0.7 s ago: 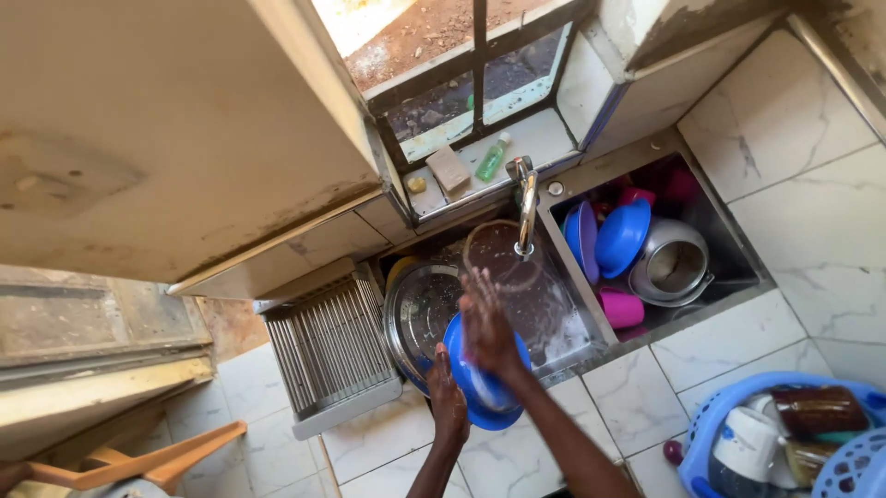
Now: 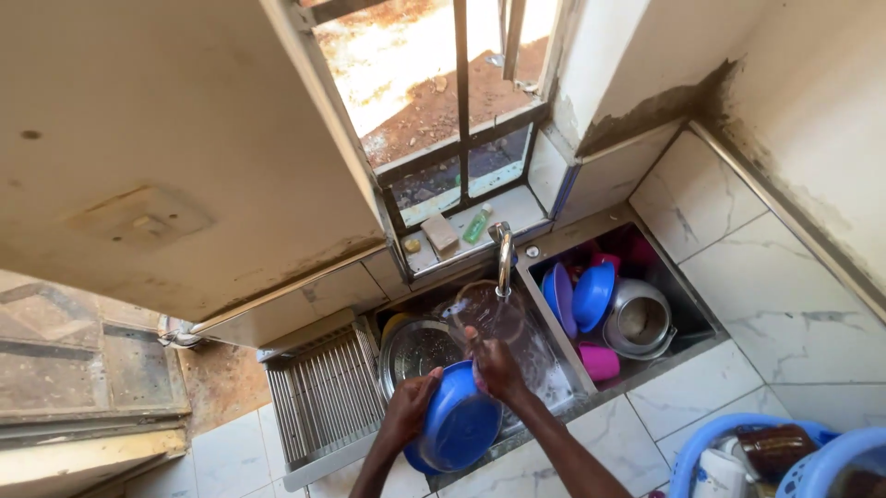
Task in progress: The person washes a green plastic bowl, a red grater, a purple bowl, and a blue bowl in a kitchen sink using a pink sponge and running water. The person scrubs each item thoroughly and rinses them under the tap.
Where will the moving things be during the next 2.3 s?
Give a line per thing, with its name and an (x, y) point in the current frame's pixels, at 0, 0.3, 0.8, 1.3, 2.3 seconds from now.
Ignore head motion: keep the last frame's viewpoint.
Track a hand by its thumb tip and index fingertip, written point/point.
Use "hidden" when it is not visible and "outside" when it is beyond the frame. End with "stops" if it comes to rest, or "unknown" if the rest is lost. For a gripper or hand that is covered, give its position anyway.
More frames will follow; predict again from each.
blue plastic bowl: (458, 418) (458, 411) (462, 364) (472, 394) (490, 407)
pink sponge: (479, 373) (478, 368) (498, 402) (517, 391) (479, 398)
left hand: (436, 372)/(443, 404) (441, 363)/(456, 373) (440, 406)/(451, 395) (428, 363)/(450, 385) (469, 397)/(485, 396)
right hand: (471, 332)/(474, 369) (463, 326)/(475, 368) (507, 368)/(481, 366) (510, 351)/(499, 359) (476, 352)/(473, 350)

